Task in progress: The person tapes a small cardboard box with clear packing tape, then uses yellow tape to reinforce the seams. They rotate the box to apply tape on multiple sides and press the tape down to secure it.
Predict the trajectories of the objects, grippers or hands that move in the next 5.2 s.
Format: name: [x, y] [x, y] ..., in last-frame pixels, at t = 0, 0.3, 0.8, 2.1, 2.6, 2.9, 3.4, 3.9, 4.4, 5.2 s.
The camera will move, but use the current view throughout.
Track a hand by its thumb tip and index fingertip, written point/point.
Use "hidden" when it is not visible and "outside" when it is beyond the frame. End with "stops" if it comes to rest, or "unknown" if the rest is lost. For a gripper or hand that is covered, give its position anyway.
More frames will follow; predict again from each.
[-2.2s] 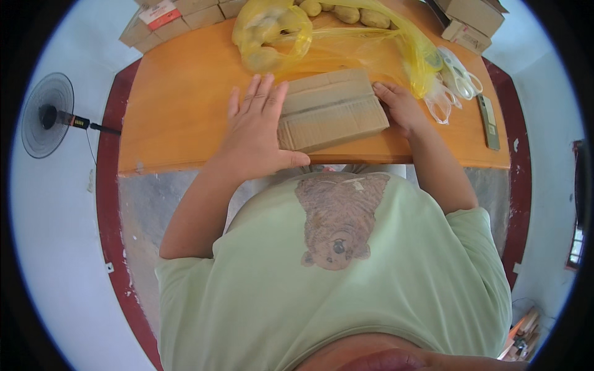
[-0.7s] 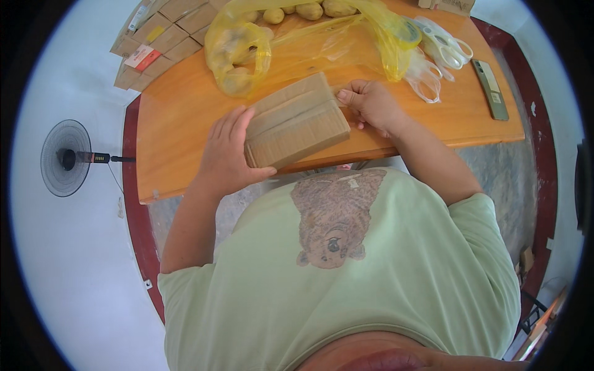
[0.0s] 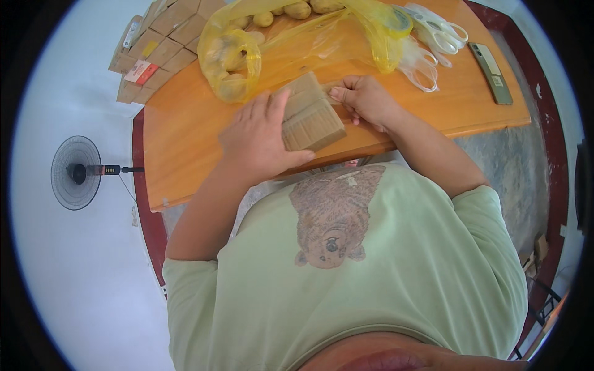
small brown cardboard box: [290, 121] [292, 123] [295, 121] [300, 113] [278, 134] [271, 136] [270, 137] [273, 134] [280, 133] [279, 132]
strip of clear packing tape: [304, 107] [321, 95] [321, 95] [304, 95] [267, 115] [257, 119] [257, 121] [261, 115] [269, 115] [269, 126]
left hand: [304, 154]/[283, 90] [326, 135]/[307, 72] [324, 138]/[308, 74] [320, 142]/[305, 74] [286, 185]/[273, 135] [281, 188]/[265, 138] [281, 188]/[263, 141] [285, 184]/[268, 134] [291, 185]/[273, 136] [297, 180]/[250, 117]
right hand: [330, 90]/[335, 101] [331, 85]/[336, 98] [332, 75]/[341, 93] [313, 79]/[317, 63] [275, 109]/[266, 75] [262, 105]/[260, 77] [258, 106]/[262, 78] [264, 114]/[262, 78] [283, 117]/[270, 76] [280, 124]/[271, 74]

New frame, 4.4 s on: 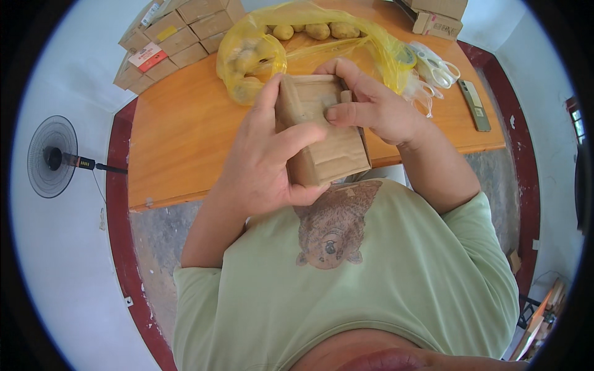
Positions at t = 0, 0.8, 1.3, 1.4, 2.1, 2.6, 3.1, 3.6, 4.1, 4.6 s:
small brown cardboard box: [320, 131] [324, 129] [329, 126] [332, 126] [323, 127] [326, 133] [333, 134] stops
strip of clear packing tape: [312, 113] [315, 122] [318, 120] [318, 124] [310, 121] [311, 127] [323, 127] [335, 129] [338, 122] [347, 114]
left hand: [318, 182]/[324, 129] [325, 178]/[312, 106] [327, 175]/[309, 96] [330, 172]/[315, 93] [338, 172]/[292, 86] [343, 178]/[301, 93] [348, 182]/[315, 95] [348, 178]/[319, 93] [350, 181]/[323, 98] [350, 174]/[322, 100]
right hand: [326, 117]/[312, 80] [331, 120]/[316, 79] [324, 100]/[319, 76] [323, 104]/[319, 74] [328, 112]/[321, 79] [321, 121]/[328, 103] [349, 104]/[349, 95] [357, 110]/[356, 103] [361, 113]/[347, 106] [374, 99]/[372, 113]

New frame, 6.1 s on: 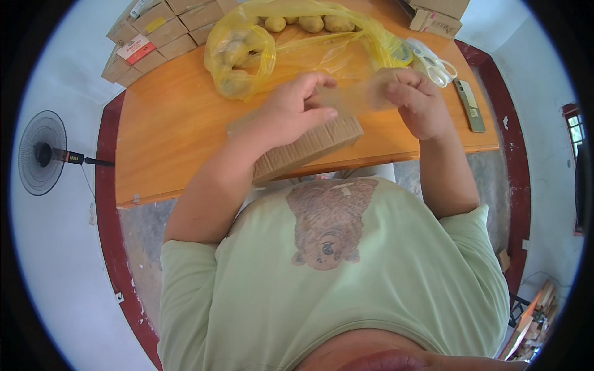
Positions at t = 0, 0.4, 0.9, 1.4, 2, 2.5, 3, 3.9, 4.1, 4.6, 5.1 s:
strip of clear packing tape: [351, 97] [305, 97] [184, 168] [172, 203] [156, 200] [148, 209] [161, 223] [160, 228] hidden hidden hidden
left hand: [332, 116]/[328, 87] [248, 126]/[244, 126] [176, 211]/[175, 208] [163, 204]/[172, 188] [150, 198]/[157, 202] [138, 201]/[143, 203] [136, 198]/[139, 202] [131, 195]/[130, 210] [130, 192]/[139, 199] [135, 198]/[127, 209] [183, 139]/[172, 128]
right hand: [386, 86]/[379, 95] [365, 76]/[360, 89] [184, 144]/[199, 132] [167, 198]/[180, 185] [163, 186]/[175, 175] [199, 172]/[208, 160] [260, 158]/[265, 151] [296, 173]/[295, 163] [290, 182]/[286, 171] [345, 164]/[342, 154] [430, 51]/[426, 54]

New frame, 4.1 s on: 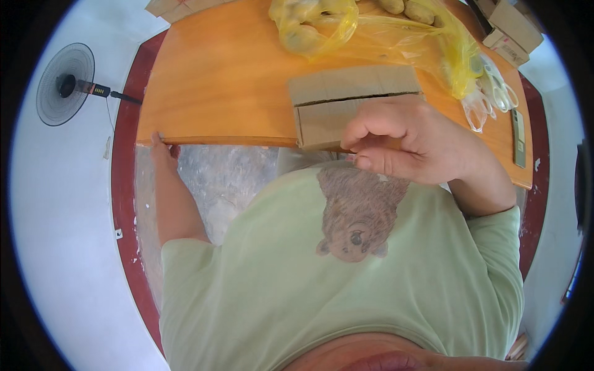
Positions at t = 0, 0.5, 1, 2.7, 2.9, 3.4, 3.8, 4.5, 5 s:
roll of yellowish packing tape: [472, 68] [472, 68] [472, 68] [465, 59] [464, 58] [463, 53] [458, 55] [473, 36] [490, 23]
yellow plastic bag of potatoes: [371, 28] [371, 28] [371, 28] [371, 28] [371, 28] [381, 8] [380, 9] [381, 7] [391, 9]
left hand: [154, 129]/[162, 137] [158, 136]/[147, 146] [228, 83]/[218, 69] [438, 83]/[469, 70] [466, 75]/[479, 67] [460, 66]/[450, 59] [454, 62]/[448, 55] [475, 27]/[468, 31] [484, 3]/[488, 15]
right hand: [362, 161]/[360, 148] [415, 159]/[412, 147] [504, 75]/[498, 75] [472, 77]/[465, 66] [469, 73]/[463, 62] [465, 72]/[465, 63] [457, 82]/[459, 74] [453, 85]/[449, 74] [463, 80]/[460, 72]

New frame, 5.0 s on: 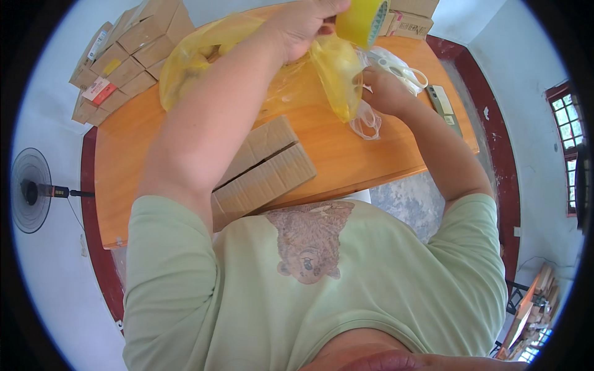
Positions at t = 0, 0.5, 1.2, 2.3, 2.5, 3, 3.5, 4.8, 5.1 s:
roll of yellowish packing tape: [363, 19] [283, 16] [241, 56] [272, 99] [272, 99] [256, 106] [262, 123] [188, 158] [200, 163]
yellow plastic bag of potatoes: [263, 58] [271, 74] [285, 75] [265, 62] stops
left hand: [346, 0]/[358, 11] outside [200, 42]/[231, 42] [245, 142]/[260, 130] [251, 141]/[267, 128] [261, 147]/[256, 130] [266, 171]/[253, 148] [182, 178]/[178, 134] [198, 177]/[198, 143]
right hand: [362, 89]/[357, 83] [346, 60]/[352, 71] [371, 87]/[376, 93] [295, 112]/[283, 55] [288, 121]/[275, 66] [280, 109]/[269, 82] [277, 91]/[283, 84] [319, 91]/[320, 102] [312, 114]/[314, 123]

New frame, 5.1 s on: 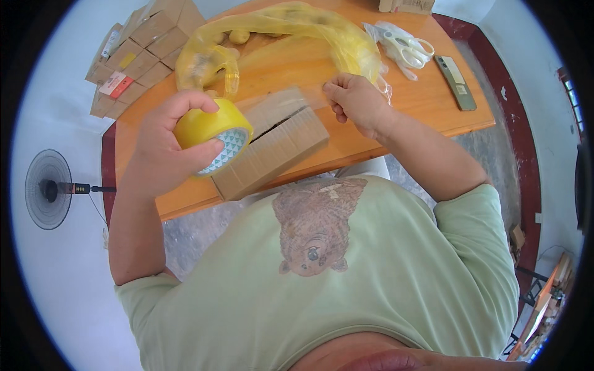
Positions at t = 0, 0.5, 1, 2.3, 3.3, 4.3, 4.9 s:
roll of yellowish packing tape: [213, 136] [221, 121] [230, 114] [225, 136] [226, 139] [241, 144] [239, 143]
left hand: [210, 145]/[209, 112] [224, 122]/[222, 92] [233, 116]/[233, 86] [230, 142]/[229, 112] [229, 145]/[227, 114] [245, 161]/[250, 128] [244, 158]/[247, 126]
right hand: [323, 87]/[326, 95] [320, 92]/[323, 101] [323, 96]/[326, 106] [313, 108]/[314, 109] [327, 101]/[329, 107] [311, 116]/[314, 110] [304, 120]/[295, 82]

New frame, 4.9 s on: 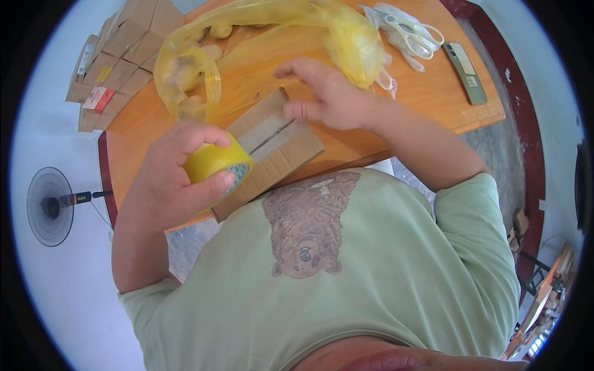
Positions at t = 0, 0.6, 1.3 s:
small brown cardboard box: [264, 153] [251, 161] [241, 164]
roll of yellowish packing tape: [217, 165] [213, 169] [208, 177]
left hand: [225, 179]/[223, 145] [216, 189]/[214, 148] [209, 204]/[184, 167]
right hand: [291, 119]/[279, 78] [302, 166]/[246, 105] [304, 167]/[256, 89]

